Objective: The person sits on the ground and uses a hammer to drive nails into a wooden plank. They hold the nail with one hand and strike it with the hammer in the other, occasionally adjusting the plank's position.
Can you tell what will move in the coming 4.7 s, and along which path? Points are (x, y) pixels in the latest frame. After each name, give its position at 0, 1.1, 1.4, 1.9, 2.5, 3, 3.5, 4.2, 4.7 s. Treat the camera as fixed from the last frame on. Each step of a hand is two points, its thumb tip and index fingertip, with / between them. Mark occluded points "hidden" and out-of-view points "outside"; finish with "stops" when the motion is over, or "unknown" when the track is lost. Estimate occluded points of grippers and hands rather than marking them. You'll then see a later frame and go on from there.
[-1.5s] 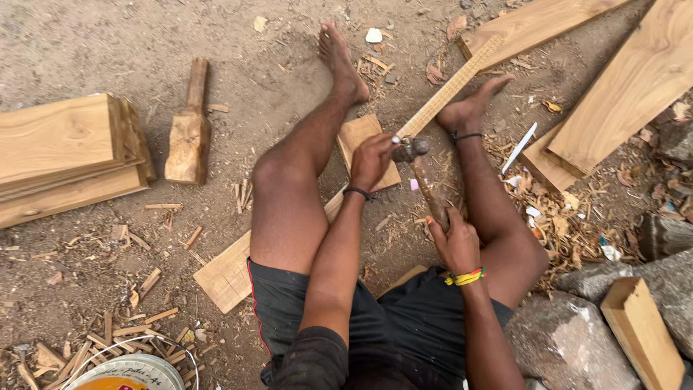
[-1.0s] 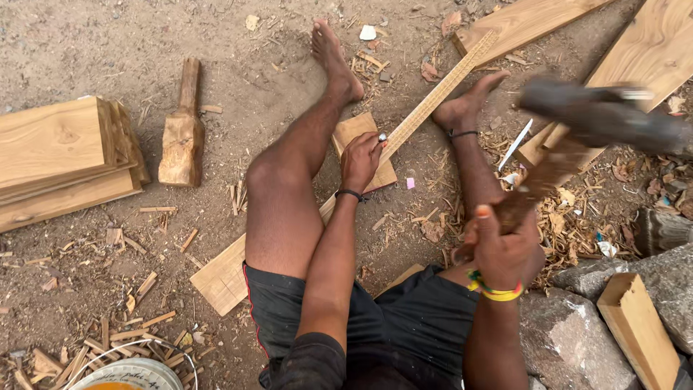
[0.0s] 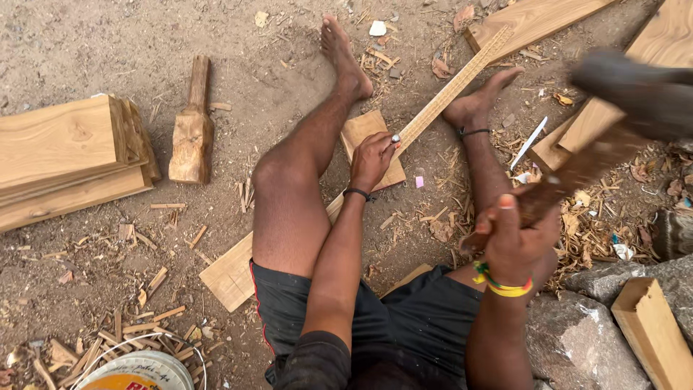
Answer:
hammer with wooden handle: (579, 168) (605, 180) (431, 174) (506, 177) (426, 169) (570, 184) (431, 171) (611, 196) (448, 189)
left hand: (397, 145)/(395, 139) (401, 148)/(401, 143) (398, 149)/(400, 142) (395, 144)/(393, 139) (392, 147)/(393, 139) (395, 147)/(394, 140) (399, 152)/(398, 145) (404, 153)/(403, 149) (408, 156)/(405, 147)
right hand: (508, 195)/(516, 194) (522, 202)/(522, 201) (434, 210)/(449, 207) (472, 210)/(477, 212) (428, 208)/(439, 207) (501, 210)/(503, 208) (440, 201)/(451, 202) (532, 217)/(536, 205) (445, 225)/(453, 229)

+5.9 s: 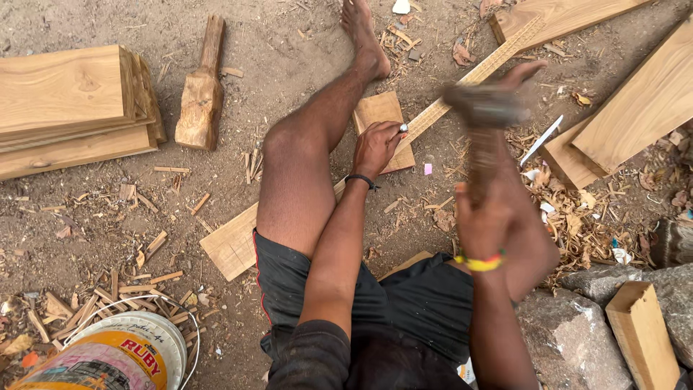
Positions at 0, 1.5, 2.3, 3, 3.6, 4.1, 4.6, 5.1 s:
hammer with wooden handle: (482, 163) (464, 184) (444, 174) (589, 197) (461, 182) (612, 229) (433, 165) (567, 190)
right hand: (459, 186)/(479, 190) (447, 220)/(456, 223) (439, 217)/(449, 215) (519, 217)/(526, 212) (443, 217)/(450, 221) (539, 235)/(547, 222) (432, 211)/(447, 202) (506, 218)/(512, 209)

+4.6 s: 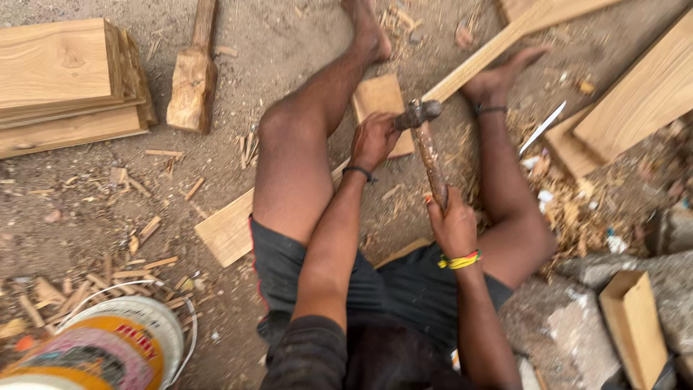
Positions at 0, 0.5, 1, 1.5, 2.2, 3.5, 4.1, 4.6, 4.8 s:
hammer with wooden handle: (430, 157) (566, 185) (433, 171) (501, 176) (422, 164) (451, 187) (597, 192) (435, 192) (431, 211)
small nail-like metal punch: (400, 126) (400, 126) (403, 122) (392, 120) hidden (393, 123) (400, 129) (395, 128) (374, 105)
left hand: (396, 134)/(400, 125) (402, 132)/(401, 127) (404, 135)/(403, 129) (394, 124)/(392, 118) (392, 129)/(395, 122) (397, 128)/(396, 122) (398, 137)/(398, 132) (395, 130)/(395, 125) (381, 113)/(382, 108)
right hand: (429, 204)/(443, 195) (503, 212)/(509, 203) (440, 202)/(456, 200) (468, 210)/(471, 210) (424, 199)/(438, 199) (441, 222)/(448, 222) (520, 210)/(526, 199) (429, 218)/(428, 220) (425, 210)/(426, 217)

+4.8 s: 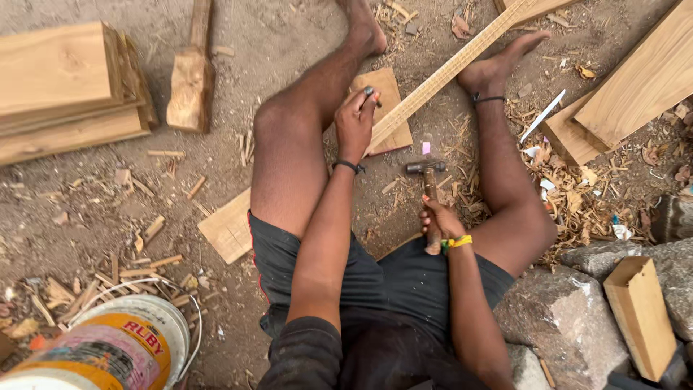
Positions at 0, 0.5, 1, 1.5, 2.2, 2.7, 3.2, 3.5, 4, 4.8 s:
hammer with wooden handle: (431, 197) (440, 190) (460, 182) (460, 173) (580, 155) (449, 160) (613, 207) (423, 154) (547, 192) (433, 166)
small nail-like metal punch: (368, 92) (391, 113) (377, 97) (382, 101) (387, 110) (382, 106) (392, 109) (391, 110) (388, 111) (385, 109)
left hand: (376, 100)/(377, 95) (387, 120)/(386, 112) (377, 109)/(375, 102) (384, 110)/(383, 103) (386, 115)/(385, 104) (387, 113)/(386, 108) (392, 115)/(390, 109) (388, 118)/(388, 113) (389, 118)/(386, 115) (390, 111)/(389, 105)
right hand: (425, 197)/(426, 204) (424, 205)/(424, 203) (439, 220)/(443, 224) (433, 224)/(438, 225) (489, 201)/(495, 188) (431, 214)/(438, 221) (509, 226)/(520, 209) (427, 202)/(441, 197) (482, 237)/(484, 224) (430, 200)/(426, 202)

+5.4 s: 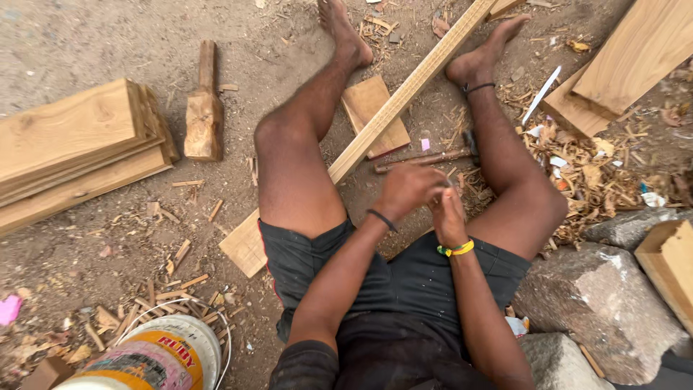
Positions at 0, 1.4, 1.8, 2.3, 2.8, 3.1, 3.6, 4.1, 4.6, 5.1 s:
small nail-like metal punch: (443, 190) hidden (473, 172) hidden hidden hidden hidden (575, 43) (371, 42) hidden
long wooden plank with marked edge: (398, 102) (436, 150) (431, 137) (452, 141) (441, 136) (438, 144) (448, 123) (504, 19) (286, 43) (320, 151)
left hand: (443, 186)/(442, 175) (285, 103)/(260, 69) (296, 102)/(285, 73) (295, 96)/(291, 73) (286, 105)/(291, 77) (289, 101)/(292, 74) (302, 101)/(294, 81) (202, 163)/(186, 159) (189, 133)/(40, 56) (250, 220)/(231, 212)
right hand: (449, 188)/(439, 179) (460, 196)/(456, 205) (464, 161)/(457, 170) (482, 142)/(476, 147) (459, 136)/(452, 142) (456, 135)/(452, 138) (450, 134)/(458, 134) (505, 53)/(550, 24) (358, 93)/(369, 43) (312, 180)/(299, 160)

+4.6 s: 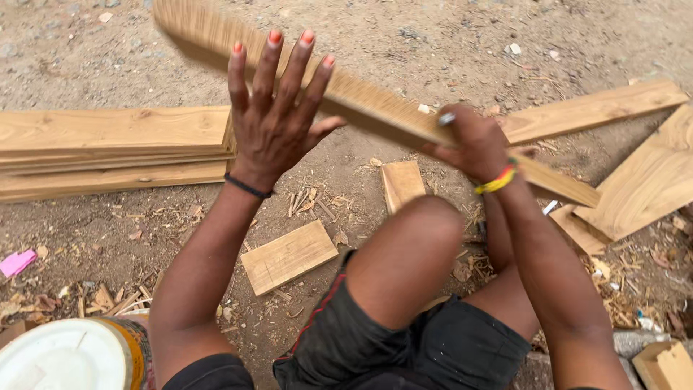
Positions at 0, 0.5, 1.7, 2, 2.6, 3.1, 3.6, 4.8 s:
small nail-like metal punch: (446, 119) hidden hidden hidden hidden (506, 214) (520, 272) (445, 229)
long wooden plank with marked edge: (384, 114) (364, 207) (363, 211) (359, 208) (374, 225) (367, 218) (363, 221) (356, 226)
short flat wooden block: (288, 257) (288, 257) (280, 265) (301, 267) (301, 254) stops
left hand: (340, 126)/(326, 61) (290, 242)/(278, 231) (274, 289)/(240, 265) (289, 299)/(272, 312) (312, 243)/(296, 210) (306, 251)/(288, 239) (276, 249)/(271, 250) (431, 227)/(440, 219)
right hand: (428, 147)/(445, 119) (360, 217)/(354, 200) (356, 216)/(365, 193) (363, 209)/(372, 190) (376, 214)/(376, 200) (500, 199)/(503, 199) (512, 259)/(517, 266) (435, 236)/(434, 243)

